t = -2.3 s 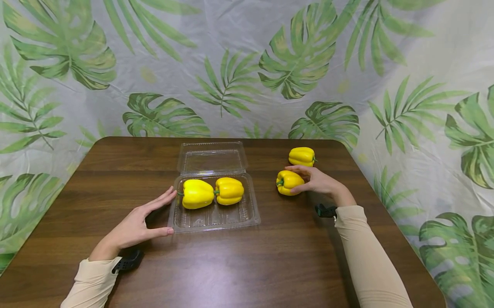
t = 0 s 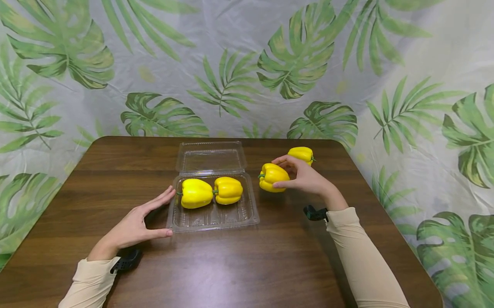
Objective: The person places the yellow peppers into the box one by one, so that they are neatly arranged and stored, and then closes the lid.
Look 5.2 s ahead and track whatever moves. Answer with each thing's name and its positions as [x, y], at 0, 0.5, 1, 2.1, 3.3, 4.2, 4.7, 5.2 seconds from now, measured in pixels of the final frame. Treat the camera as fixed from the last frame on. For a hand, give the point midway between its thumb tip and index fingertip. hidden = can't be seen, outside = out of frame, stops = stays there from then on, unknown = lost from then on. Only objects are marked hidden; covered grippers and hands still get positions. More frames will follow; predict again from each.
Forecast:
yellow bell pepper: [275, 178] [266, 181] [252, 188] [220, 205] [201, 212] [196, 213] stops
right hand: [276, 175] [267, 177] [252, 186] [219, 202] [202, 211] stops

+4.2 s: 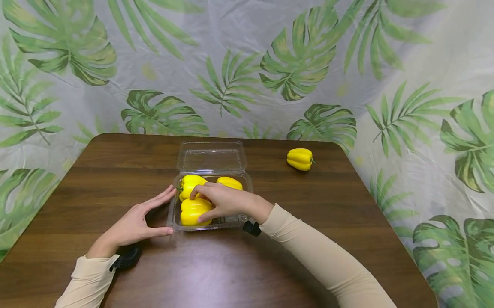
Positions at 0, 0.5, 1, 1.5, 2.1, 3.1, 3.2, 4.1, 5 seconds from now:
yellow bell pepper: [299, 159] [299, 159] [299, 159] [299, 159] [299, 159] [298, 157] [298, 157] [298, 162] [294, 170]
right hand: [199, 210] [199, 209] [202, 208] [211, 197] [245, 165] [293, 152] [294, 153] [296, 157] [299, 162]

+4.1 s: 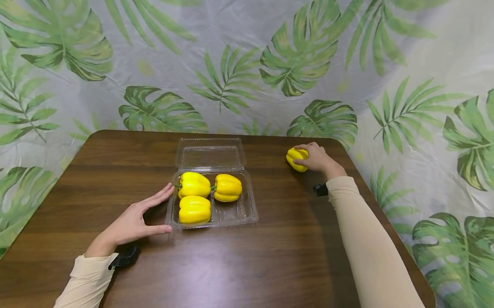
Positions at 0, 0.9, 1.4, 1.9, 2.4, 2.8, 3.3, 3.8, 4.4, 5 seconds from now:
yellow bell pepper: [298, 159] [294, 167] [294, 167] [293, 168] [289, 167] [287, 167] [286, 167] [284, 166] [279, 166] [271, 172]
right hand: [296, 154] [299, 160] [305, 158] [302, 162] [297, 165] [293, 165] [290, 165] [289, 164] [285, 164] [276, 170]

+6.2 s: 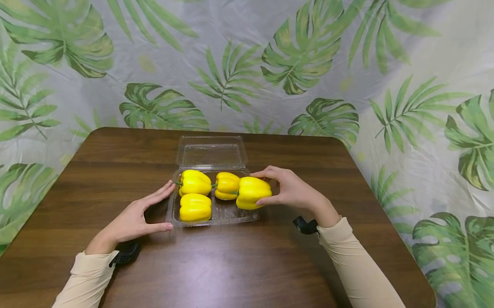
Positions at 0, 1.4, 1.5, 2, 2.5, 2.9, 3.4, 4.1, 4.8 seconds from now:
yellow bell pepper: [254, 193] [237, 201] [236, 201] [237, 202] [234, 205] [231, 206] stops
right hand: [257, 191] [240, 199] [239, 198] [239, 196] [238, 199] [236, 201] [235, 205] [235, 207] [249, 179]

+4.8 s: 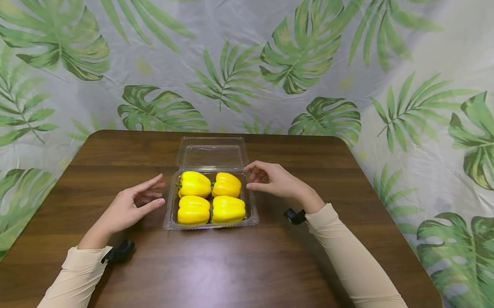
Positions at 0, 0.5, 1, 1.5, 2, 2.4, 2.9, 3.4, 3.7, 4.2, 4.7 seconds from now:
clear plastic clamshell box: [212, 191] [212, 191] [212, 191] [212, 189] [212, 182] [212, 182] [211, 185] [212, 190] [212, 195] [218, 188] [222, 186]
left hand: [169, 188] [172, 170] [180, 170] [182, 167] [181, 160] [179, 150] [175, 143] [170, 157] [169, 175] [178, 195] [186, 202]
right hand: [249, 181] [253, 167] [251, 169] [250, 166] [251, 158] [254, 149] [259, 147] [263, 163] [263, 179] [264, 195] [266, 198]

